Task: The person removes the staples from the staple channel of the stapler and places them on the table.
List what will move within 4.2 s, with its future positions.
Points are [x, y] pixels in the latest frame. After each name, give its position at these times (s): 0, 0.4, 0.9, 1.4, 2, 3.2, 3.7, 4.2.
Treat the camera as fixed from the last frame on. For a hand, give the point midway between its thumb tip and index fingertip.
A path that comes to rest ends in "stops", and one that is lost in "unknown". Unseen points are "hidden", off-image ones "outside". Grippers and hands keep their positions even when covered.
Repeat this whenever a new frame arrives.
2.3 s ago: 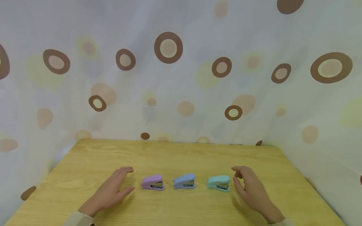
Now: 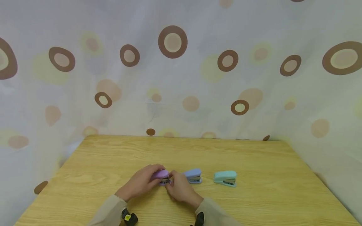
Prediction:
purple stapler: [162, 178] [163, 177] [157, 178] [151, 178] [156, 180] [158, 181] stops
left hand: [168, 172] [170, 172] [161, 168] [150, 169] [158, 172] [161, 179] stops

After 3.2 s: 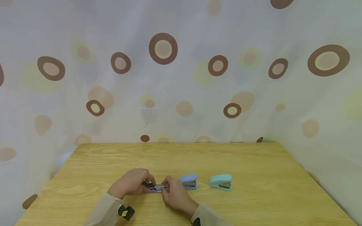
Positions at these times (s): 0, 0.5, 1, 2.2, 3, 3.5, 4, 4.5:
right hand: [167, 184] [166, 184] [166, 186] [164, 186] [165, 187] [165, 186] [167, 179] [167, 175]

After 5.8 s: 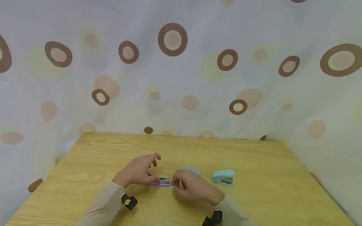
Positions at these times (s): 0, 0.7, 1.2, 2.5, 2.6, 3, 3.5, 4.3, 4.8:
purple stapler: [159, 182] [161, 182] [162, 182] [162, 181] [163, 181] [144, 176] stops
strip of silver staples: [176, 186] [204, 202] [214, 208] [211, 214] [208, 214] [203, 215] stops
left hand: [165, 167] [166, 167] [166, 168] [166, 171] [167, 171] [172, 173] [180, 173] [194, 169] [199, 171]
right hand: [177, 186] [205, 200] [214, 208] [211, 212] [209, 212] [204, 213] [205, 200] [203, 176] [201, 179]

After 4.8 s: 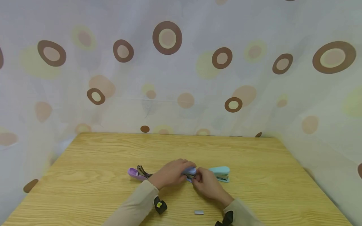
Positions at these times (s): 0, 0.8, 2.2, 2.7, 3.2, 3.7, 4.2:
blue stapler: [189, 174] [190, 174] [183, 174] [181, 175] stops
left hand: [195, 168] [193, 168] [183, 167] [181, 168] [173, 170] [173, 171] [180, 171]

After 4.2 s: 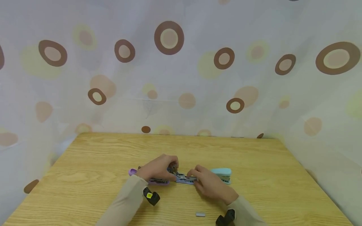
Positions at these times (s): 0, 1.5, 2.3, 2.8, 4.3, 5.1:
strip of silver staples: hidden hidden [197, 173] [197, 172] [212, 212] [214, 212]
right hand: [194, 177] [194, 178] [196, 174] [199, 171] [211, 209] [218, 191]

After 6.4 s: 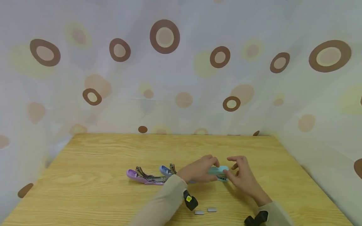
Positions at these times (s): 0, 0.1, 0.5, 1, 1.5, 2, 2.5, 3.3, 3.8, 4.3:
mint green stapler: [219, 173] [219, 173] [221, 172] [223, 173] [216, 172] [213, 172] stops
left hand: [220, 170] [222, 172] [225, 169] [227, 169] [219, 163] [213, 164] [206, 166] stops
right hand: [228, 164] [227, 165] [224, 171] [224, 173] [225, 174] [224, 173] [224, 173] [223, 174] [224, 175] [226, 170]

